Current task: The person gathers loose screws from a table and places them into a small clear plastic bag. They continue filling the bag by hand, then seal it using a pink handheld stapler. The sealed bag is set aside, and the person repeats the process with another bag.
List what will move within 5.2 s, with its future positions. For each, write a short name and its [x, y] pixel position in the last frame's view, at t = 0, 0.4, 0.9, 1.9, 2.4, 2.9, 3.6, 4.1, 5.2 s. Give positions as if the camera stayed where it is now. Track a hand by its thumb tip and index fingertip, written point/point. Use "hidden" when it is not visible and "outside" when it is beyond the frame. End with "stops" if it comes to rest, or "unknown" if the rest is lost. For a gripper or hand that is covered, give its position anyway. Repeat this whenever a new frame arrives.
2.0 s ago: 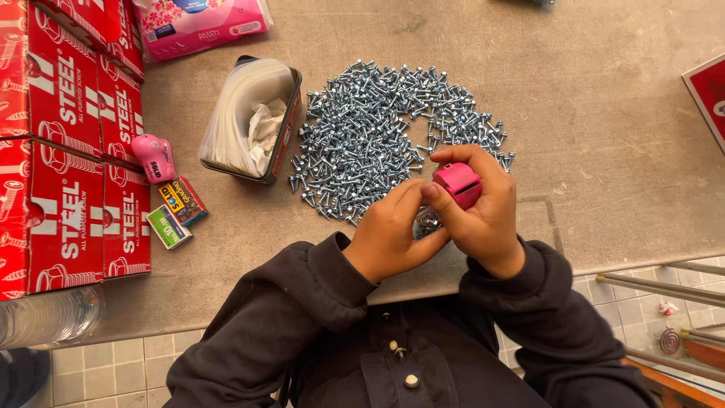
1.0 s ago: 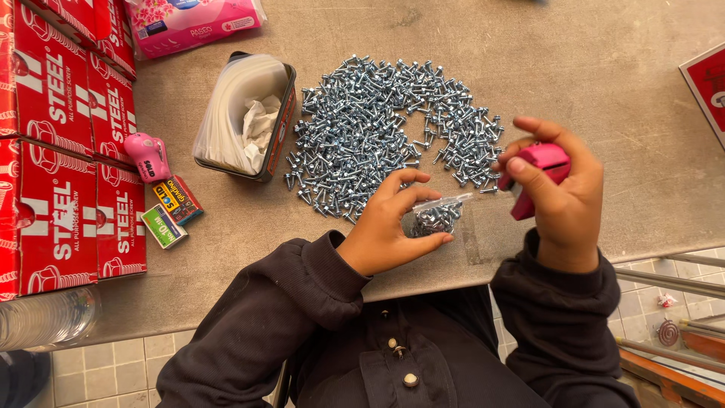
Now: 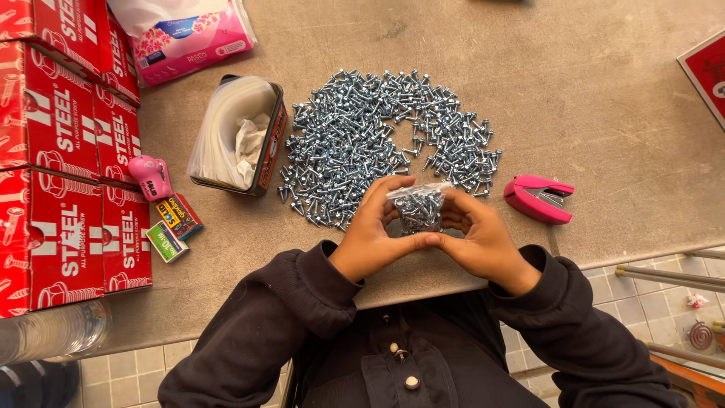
clear bag packed with screws: [418, 209] [428, 182] [532, 43] outside outside outside stops
small clear plastic bag: hidden hidden hidden hidden hidden hidden hidden outside [391, 54]
left hand: [432, 239]/[412, 183] [445, 197]/[428, 183] [460, 124]/[451, 94] outside outside outside [346, 4]/outside outside [405, 66]/[371, 1]
right hand: [425, 240]/[429, 194] [436, 216]/[447, 173] [465, 139]/[477, 70] outside outside outside outside outside [433, 47]/[441, 31]

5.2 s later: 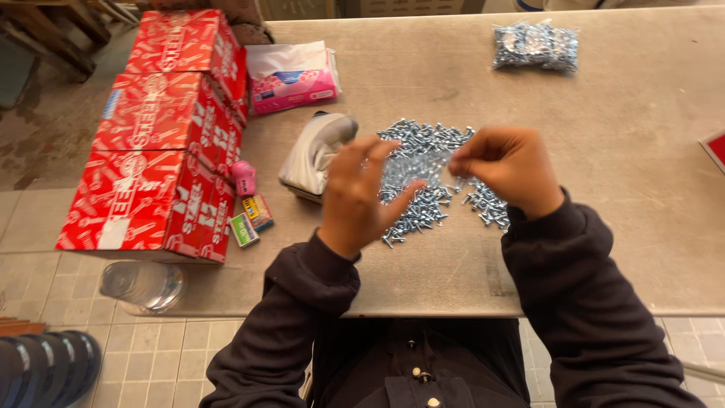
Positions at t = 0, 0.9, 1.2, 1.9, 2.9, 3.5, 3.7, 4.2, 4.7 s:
small clear plastic bag: [412, 170] [409, 204] [411, 211] [393, 197] [409, 206] [415, 191] [417, 190] [406, 192] [408, 198]
left hand: [423, 181]/[398, 140] [405, 203]/[408, 199] [419, 218]/[414, 220] [419, 219]/[391, 217] [410, 210]/[412, 209] [416, 213]/[414, 212] [408, 206]/[411, 208] [399, 202]/[414, 195] [398, 193]/[393, 186]
right hand: [446, 164]/[453, 153] [509, 152]/[508, 156] [415, 215]/[408, 206] [421, 200]/[437, 200] [419, 205]/[422, 202] [436, 198]/[431, 196] [431, 199]/[427, 199] [436, 197]/[441, 181] [421, 203]/[422, 193]

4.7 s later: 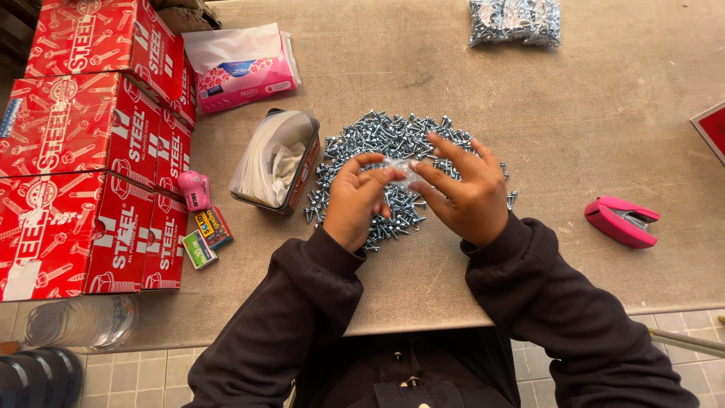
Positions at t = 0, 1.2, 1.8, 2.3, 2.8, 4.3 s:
small clear plastic bag: [401, 172] [403, 184] [398, 183] [400, 210] [380, 184] [379, 157]
pile of loose silver screws: [401, 155] [401, 155] [401, 155] [401, 155] [407, 171] [411, 200]
left hand: [390, 167]/[385, 159] [369, 158]/[374, 174] [356, 153]/[369, 167] [414, 226]/[408, 185] [400, 195]/[386, 170] [399, 156]/[405, 145]
right hand: [415, 178]/[417, 167] [419, 199]/[425, 166] [411, 205]/[416, 165] [425, 208]/[411, 203] [434, 196]/[439, 157] [401, 150]/[399, 129]

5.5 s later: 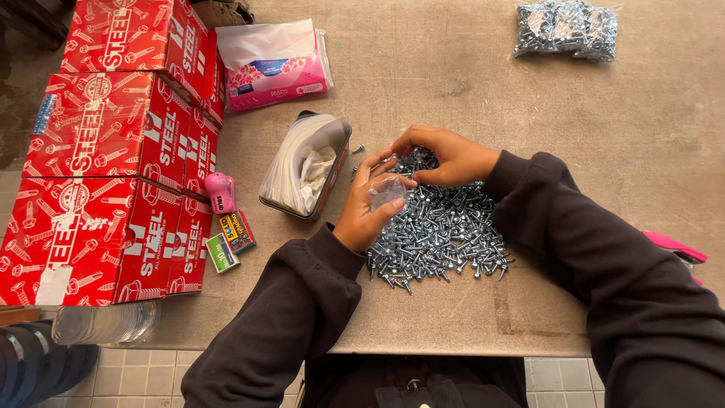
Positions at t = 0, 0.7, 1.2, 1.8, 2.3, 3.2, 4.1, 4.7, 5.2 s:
small clear plastic bag: [387, 198] [376, 163] [419, 192] [431, 215] [435, 221] [408, 203] [431, 223] [399, 192] [413, 204]
black tin of plastic bags: [305, 164] [296, 154] stops
left hand: [404, 202]/[413, 182] [395, 163]/[390, 149] [438, 199]/[443, 174] [446, 228]/[441, 192] [455, 228]/[449, 198] [431, 224]/[413, 185] [457, 249]/[446, 197] [435, 212]/[401, 179] [443, 227]/[419, 182]
right hand: [413, 177]/[393, 155] [507, 149]/[508, 122] [461, 170]/[444, 150] [470, 210]/[459, 212] [456, 224]/[448, 218] [465, 205]/[454, 195] [460, 221]/[439, 216] [463, 207]/[433, 187] [472, 198]/[460, 192]

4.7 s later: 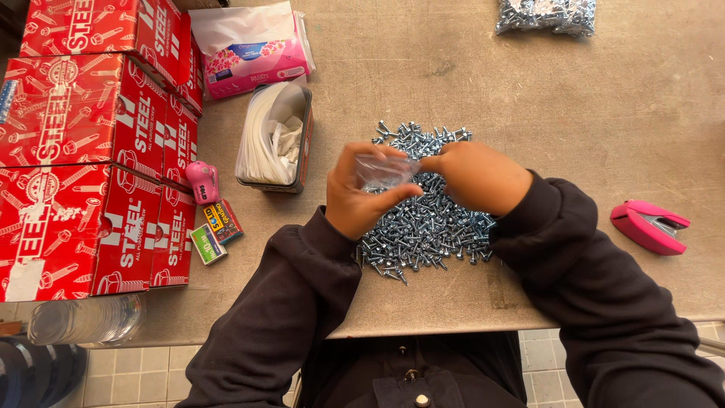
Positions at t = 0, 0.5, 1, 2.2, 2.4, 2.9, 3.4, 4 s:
small clear plastic bag: [385, 172] [399, 185] [420, 202] [399, 182] [410, 190] [417, 200] [419, 199] [410, 185]
left hand: [423, 192]/[387, 159] [431, 206]/[405, 162] [445, 227]/[426, 173] [429, 200]/[400, 150] [436, 210]/[410, 156] [442, 218]/[417, 163] [444, 222]/[427, 177] [433, 208]/[412, 167]
right hand: [450, 189]/[420, 170] [459, 177]/[446, 171] [454, 202]/[439, 191] [453, 177]/[456, 171] [459, 179]/[452, 175] [446, 196]/[429, 196] [438, 197]/[422, 183] [455, 176]/[442, 170]

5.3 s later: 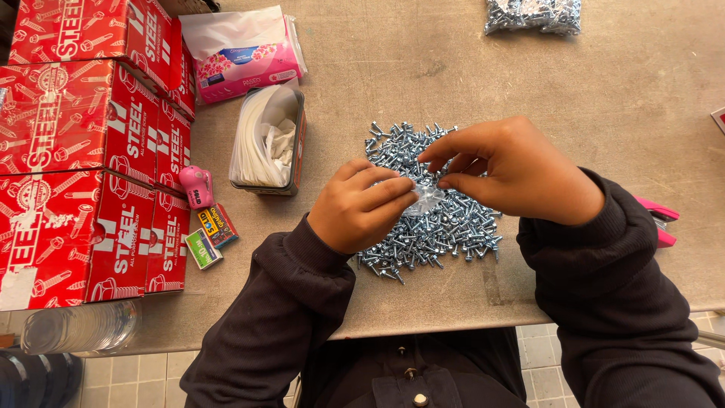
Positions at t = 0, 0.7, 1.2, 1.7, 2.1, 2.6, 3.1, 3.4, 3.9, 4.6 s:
small clear plastic bag: [421, 198] [420, 197] [421, 199] [406, 180] stops
pile of loose silver screws: [432, 207] [432, 207] [432, 207] [432, 207] [432, 207] [432, 207] [432, 207] [409, 208] [424, 206] [424, 206]
left hand: [406, 196]/[415, 198] [398, 202]/[413, 201] [403, 205]/[415, 206] [395, 185]/[406, 181] stops
right hand: [442, 182]/[422, 163] [448, 179]/[429, 156] [437, 187]/[422, 180] [439, 205]/[433, 193] [449, 178]/[453, 177] [472, 246]/[443, 218] [436, 242]/[443, 234] [431, 234]/[408, 189] [446, 183]/[429, 175] [449, 168]/[434, 157]

